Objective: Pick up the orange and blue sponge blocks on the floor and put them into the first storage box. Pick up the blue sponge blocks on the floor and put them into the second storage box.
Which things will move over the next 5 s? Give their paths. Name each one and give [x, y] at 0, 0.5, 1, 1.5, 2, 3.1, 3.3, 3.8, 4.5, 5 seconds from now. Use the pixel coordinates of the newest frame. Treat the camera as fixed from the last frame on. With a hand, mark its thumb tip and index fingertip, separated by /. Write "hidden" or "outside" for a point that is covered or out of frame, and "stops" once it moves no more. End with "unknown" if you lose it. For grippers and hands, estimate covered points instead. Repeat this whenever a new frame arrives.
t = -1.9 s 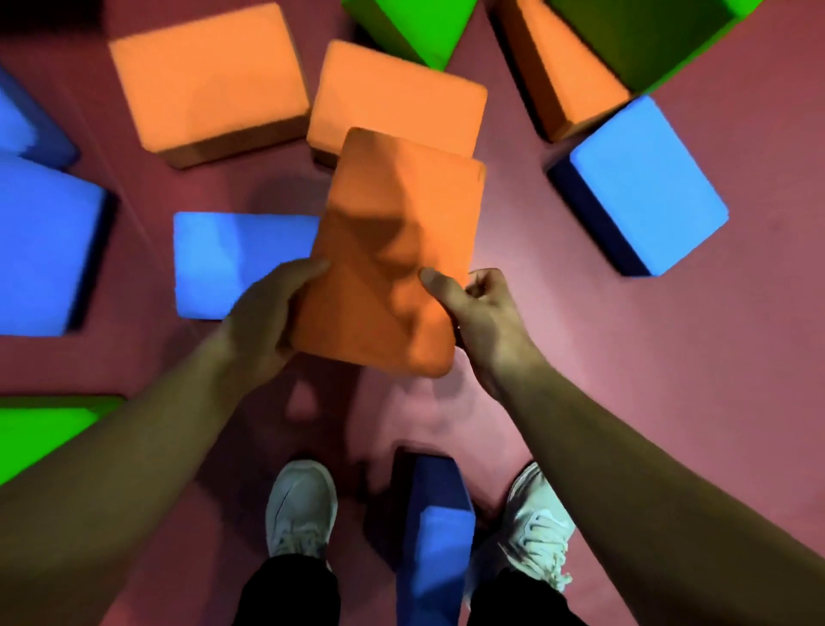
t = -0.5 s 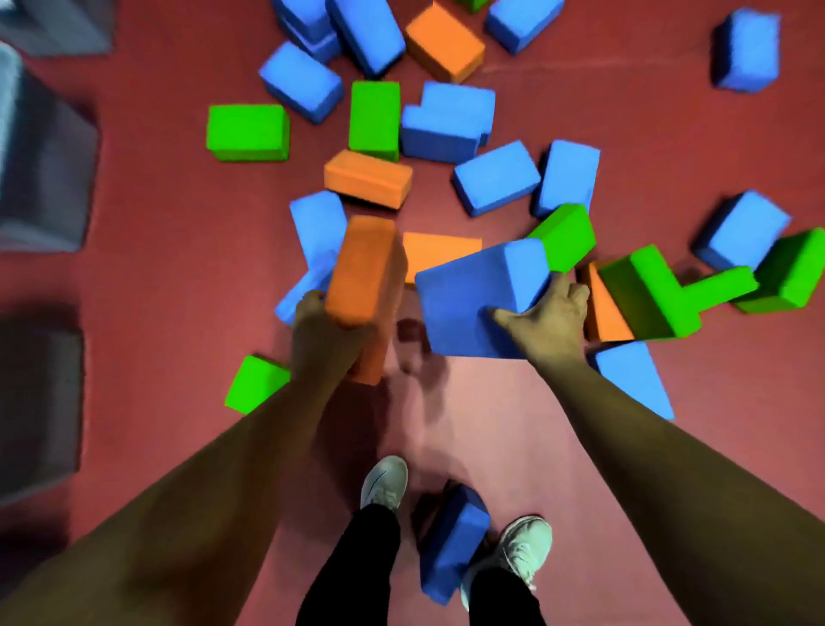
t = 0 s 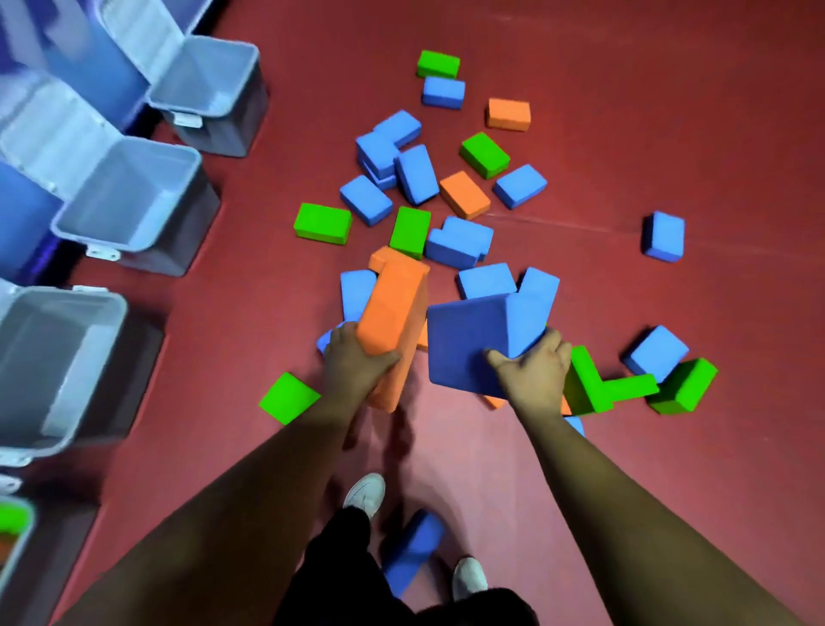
orange sponge block: [392, 325] [276, 574] outside outside outside outside outside outside outside outside
blue sponge block: [483, 342] [422, 496] outside outside outside outside outside outside outside outside
left hand: [399, 356]/[366, 338] [293, 599]/[239, 605] outside outside outside outside outside outside outside outside
right hand: [483, 353]/[536, 341] [431, 508]/[473, 456] outside outside outside outside outside outside outside outside

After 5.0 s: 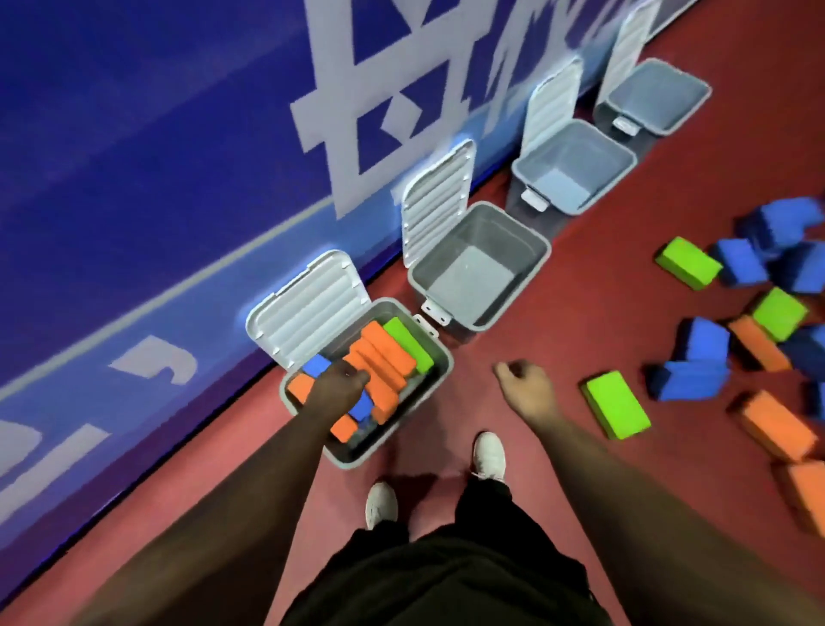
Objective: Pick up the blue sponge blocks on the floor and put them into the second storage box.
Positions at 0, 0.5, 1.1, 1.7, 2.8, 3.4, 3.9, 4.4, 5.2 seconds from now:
blue sponge block: [688, 379] [688, 379] [688, 379] [688, 379] [688, 374] [670, 359] [649, 319] [662, 305] [796, 195]
blue sponge block: [705, 341] [705, 341] [705, 341] [705, 341] [705, 341] [705, 341] [699, 339] [724, 318] outside
left hand: [366, 372]/[362, 381] [599, 474]/[578, 483] [692, 458]/[663, 462] [727, 300]/[730, 306] [718, 359]/[706, 356] [700, 344]/[679, 337] [675, 314]/[655, 308] [693, 298]/[670, 287] outside/[818, 170]
right hand: [494, 360]/[500, 374] [737, 579]/[723, 589] outside outside [730, 377]/[726, 387] [716, 362]/[712, 364] [698, 346]/[714, 362] [723, 326]/[739, 337] outside

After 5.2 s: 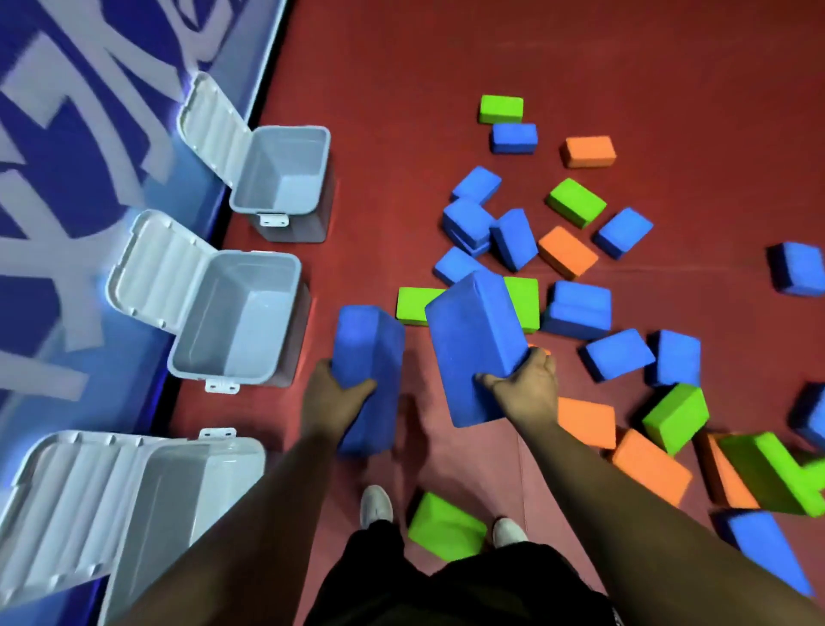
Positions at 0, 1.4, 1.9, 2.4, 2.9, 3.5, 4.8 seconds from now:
blue sponge block: [367, 377] outside outside outside outside outside outside
blue sponge block: [477, 346] outside outside outside outside outside outside
left hand: [376, 384]/[347, 371] outside outside outside outside outside outside
right hand: [476, 376]/[521, 361] outside outside outside outside outside outside

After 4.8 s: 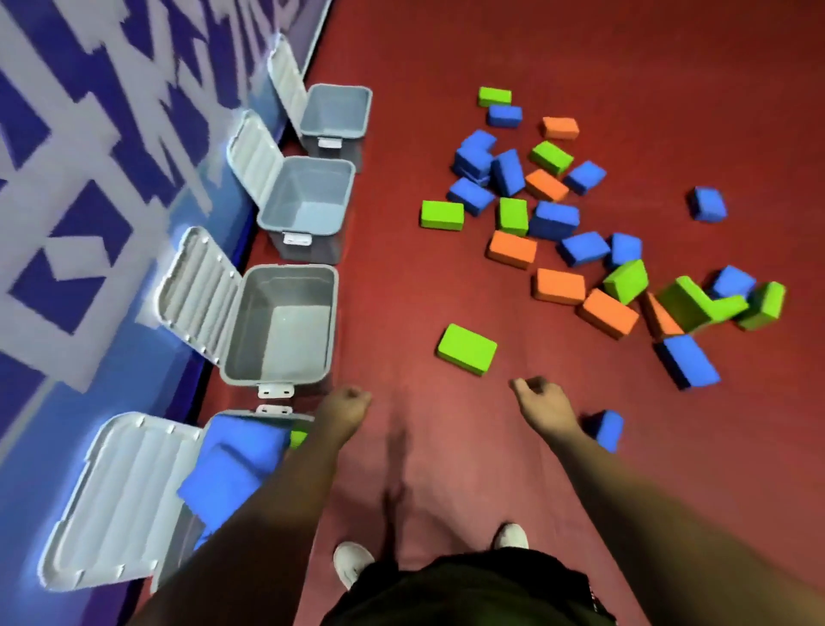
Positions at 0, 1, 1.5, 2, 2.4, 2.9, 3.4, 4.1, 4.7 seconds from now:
blue sponge block: [606, 430] [606, 430] [606, 430] [604, 437] [641, 381] [688, 322] [660, 340] [661, 304] [684, 240]
blue sponge block: [688, 360] [688, 360] [688, 360] [688, 360] [688, 360] [688, 360] [683, 359] [711, 317] [759, 245]
left hand: [366, 400]/[361, 415] [673, 379]/[677, 379] [628, 375]/[623, 379] [585, 403]/[579, 411] [628, 366]/[625, 372] [688, 313]/[669, 317] [665, 336]/[647, 330] [667, 302]/[647, 295] [693, 239]/[658, 232]
right hand: [512, 381]/[516, 395] [765, 429]/[761, 442] [668, 401]/[669, 411] [596, 425]/[613, 432] [661, 375]/[655, 379] [714, 332]/[707, 339] [691, 357]/[703, 362] [715, 317]/[729, 317] [766, 247]/[792, 246]

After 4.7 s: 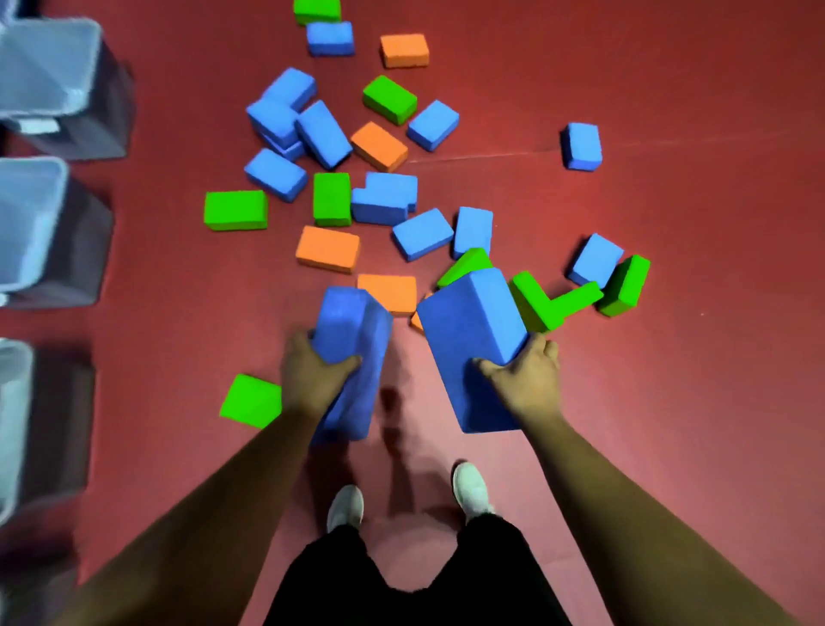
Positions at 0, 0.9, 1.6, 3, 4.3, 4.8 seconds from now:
blue sponge block: [349, 361] outside outside outside outside outside
blue sponge block: [474, 350] [184, 457] outside outside outside outside
left hand: [360, 360]/[321, 342] outside outside outside outside outside
right hand: [474, 362]/[521, 349] [194, 474]/[219, 408] outside outside outside outside

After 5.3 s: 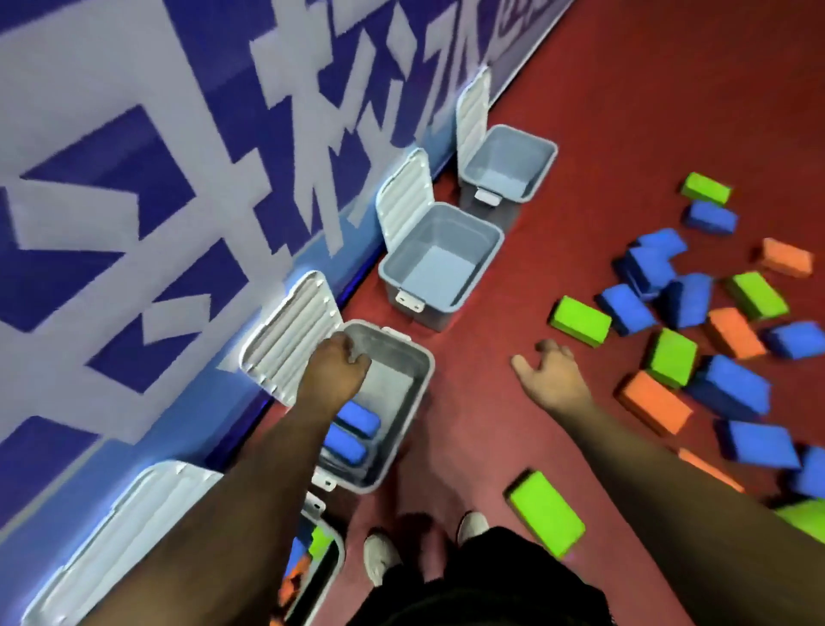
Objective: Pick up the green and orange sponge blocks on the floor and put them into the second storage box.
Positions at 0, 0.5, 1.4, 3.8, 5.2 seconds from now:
green sponge block: [547, 512] [547, 512] [547, 512] [659, 453] [577, 345]
orange sponge block: [709, 470] [709, 470] [709, 470] [718, 479] [714, 315]
left hand: [363, 357]/[354, 355] [624, 468]/[614, 457] [551, 511]/[543, 519] [699, 466]/[671, 444] [669, 363]/[596, 349]
right hand: [512, 357]/[537, 351] [785, 542]/[797, 549] [607, 548]/[608, 558] [721, 479]/[740, 493] [761, 324]/[789, 285]

